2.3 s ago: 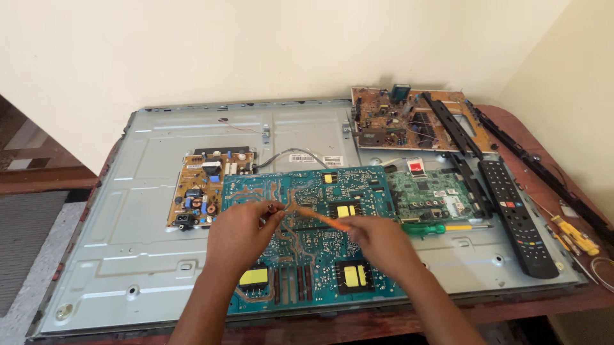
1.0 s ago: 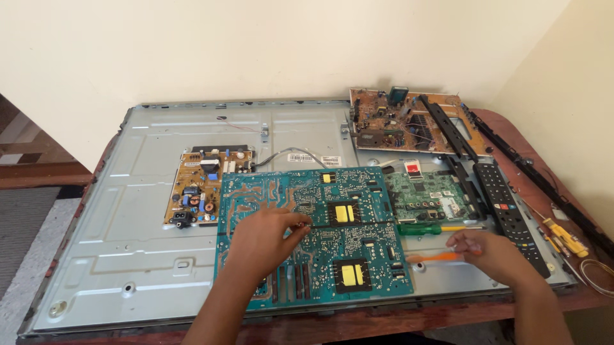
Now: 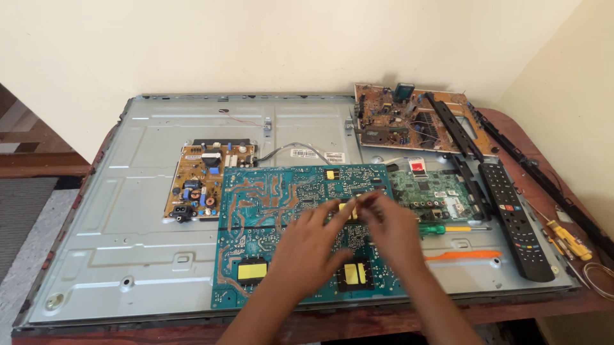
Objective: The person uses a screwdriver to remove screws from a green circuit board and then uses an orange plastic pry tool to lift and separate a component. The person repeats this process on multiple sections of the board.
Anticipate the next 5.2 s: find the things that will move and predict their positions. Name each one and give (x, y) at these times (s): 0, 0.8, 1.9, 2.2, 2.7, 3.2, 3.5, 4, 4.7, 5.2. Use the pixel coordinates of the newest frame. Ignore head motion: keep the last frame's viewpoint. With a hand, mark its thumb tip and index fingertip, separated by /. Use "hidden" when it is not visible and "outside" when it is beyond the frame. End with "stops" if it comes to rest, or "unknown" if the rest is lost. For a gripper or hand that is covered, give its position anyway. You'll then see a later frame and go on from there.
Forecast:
small red-handled screwdriver: (366, 202) (395, 189) (390, 190) (393, 196) (389, 193) (392, 189) (395, 192) (393, 189) stops
left hand: (351, 255)/(350, 201) (352, 299)/(361, 246) (341, 321)/(359, 257) (345, 320)/(357, 253) (343, 312)/(360, 250) (342, 319)/(357, 256) (341, 315)/(357, 252) (342, 319)/(356, 251) (352, 312)/(353, 253) (353, 306)/(357, 247)
right hand: (364, 211)/(362, 202) (382, 201)/(387, 192) (384, 202)/(389, 194) (387, 207)/(390, 196) (386, 207)/(386, 195) (385, 200)/(389, 190) (384, 204)/(389, 195) (386, 201)/(388, 192) (381, 193)/(386, 183) (379, 196)/(384, 182)

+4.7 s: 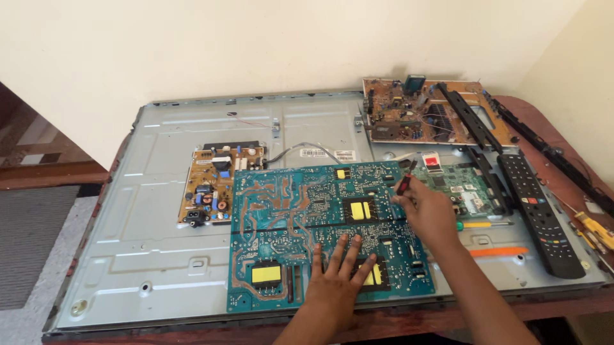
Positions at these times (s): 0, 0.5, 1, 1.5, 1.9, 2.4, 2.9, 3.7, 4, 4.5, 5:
small red-handled screwdriver: (404, 184) (405, 188) (404, 183) (402, 183) (402, 183) (406, 181) (421, 181) (403, 187) stops
left hand: (372, 318)/(370, 257) (373, 311)/(374, 251) (368, 312)/(373, 255) (372, 325)/(376, 258) (368, 317)/(378, 257) (376, 322)/(378, 257) (369, 330)/(375, 259) (358, 314)/(372, 258) (372, 319)/(371, 260) (364, 319)/(370, 259) (367, 320)/(373, 256)

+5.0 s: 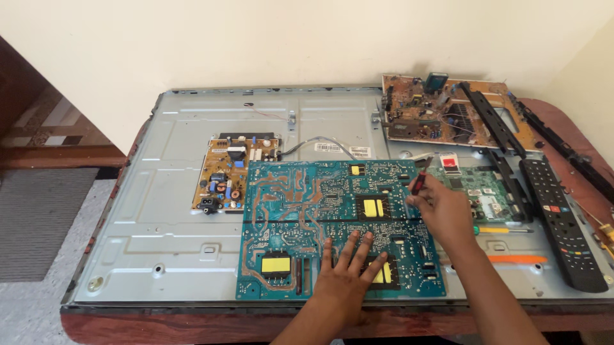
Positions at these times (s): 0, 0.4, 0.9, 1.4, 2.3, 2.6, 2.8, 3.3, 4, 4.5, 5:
orange toothbrush-like tool: (504, 259) (504, 259) (504, 259) (504, 259) (504, 259) (504, 259) (504, 259) (504, 259) (504, 259) (488, 260) (442, 232)
small red-handled screwdriver: (418, 184) (418, 184) (421, 181) (421, 180) (423, 194) (422, 195) (425, 199) (428, 199) (364, 220) (367, 238) (371, 239)
left hand: (375, 318)/(383, 255) (376, 319)/(383, 256) (375, 318)/(388, 254) (371, 313)/(387, 256) (372, 315)/(386, 258) (377, 320)/(387, 258) (379, 325)/(383, 258) (380, 316)/(388, 256) (379, 233)/(377, 223) (376, 246)/(372, 241) (376, 250)/(372, 245)
right hand: (409, 197)/(413, 185) (409, 196)/(415, 186) (410, 195)/(417, 184) (410, 193)/(416, 183) (409, 205)/(415, 197) (410, 208)/(416, 199) (412, 211)/(419, 201) (414, 213)/(421, 204) (397, 252)/(390, 231) (495, 269)/(493, 254) (453, 236)/(449, 224)

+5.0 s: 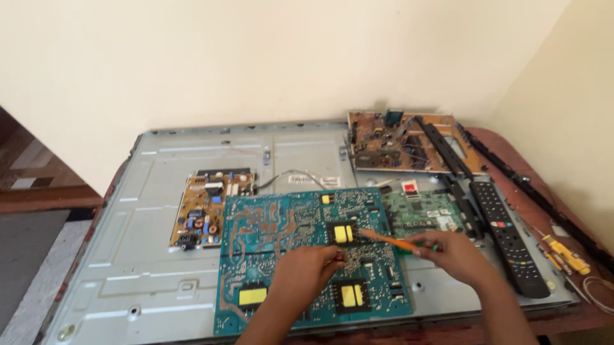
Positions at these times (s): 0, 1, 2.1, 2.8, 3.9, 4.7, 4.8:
orange toothbrush-like tool: (405, 245) (415, 248) (408, 237) (401, 239) (433, 239) (445, 255) (452, 263)
left hand: (344, 266)/(341, 261) (344, 260)/(341, 257) (346, 262)/(342, 258) (346, 263)/(343, 259) (346, 262)/(343, 257) (350, 261)/(347, 254) (348, 256)/(346, 248)
right hand: (416, 249)/(412, 238) (428, 255)/(422, 247) (417, 247)/(410, 237) (416, 242)/(410, 234) (445, 245)/(431, 236) (456, 260)/(450, 247) (455, 252)/(449, 238)

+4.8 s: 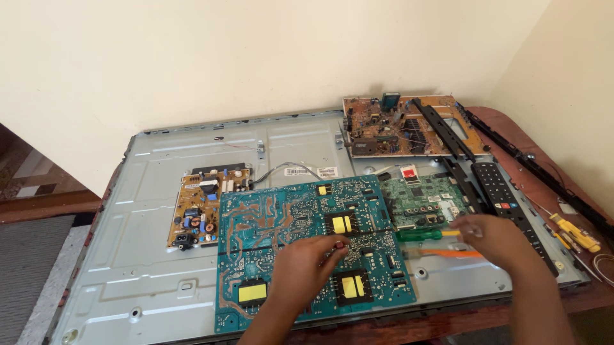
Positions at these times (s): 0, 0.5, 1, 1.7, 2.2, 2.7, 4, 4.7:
small red-handled screwdriver: (339, 244) (333, 238) (392, 197) (380, 194) (377, 197) (375, 190) (381, 209) (380, 208)
left hand: (346, 253)/(344, 245) (339, 244)/(336, 228) (363, 313)/(361, 254) (366, 329)/(365, 268) stops
right hand: (460, 241)/(454, 227) (338, 248)/(332, 228) (379, 206)/(382, 198) (371, 206)/(380, 195) (372, 208)/(379, 194) (370, 203)/(378, 191) (377, 221)/(381, 208) (375, 219)/(381, 206)

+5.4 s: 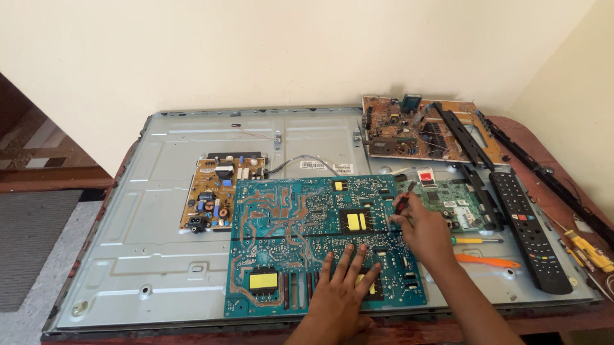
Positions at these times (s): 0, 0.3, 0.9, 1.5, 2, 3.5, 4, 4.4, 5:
small red-handled screwdriver: (402, 203) (394, 206) (398, 208) (396, 203) (399, 207) (394, 192) (393, 190) (401, 198) (360, 228)
left hand: (375, 325)/(377, 264) (374, 327)/(377, 265) (374, 325)/(378, 263) (373, 324)/(377, 263) (373, 325)/(376, 264) (380, 330)/(381, 268) (376, 327)/(380, 267) (386, 288)/(371, 234) (369, 237)/(365, 229)
right hand: (394, 215)/(402, 205) (391, 219)/(397, 201) (390, 220)/(395, 207) (391, 214)/(398, 202) (393, 219)/(397, 205) (388, 202)/(397, 189) (388, 202)/(397, 187) (389, 218)/(396, 213) (471, 267)/(465, 249)

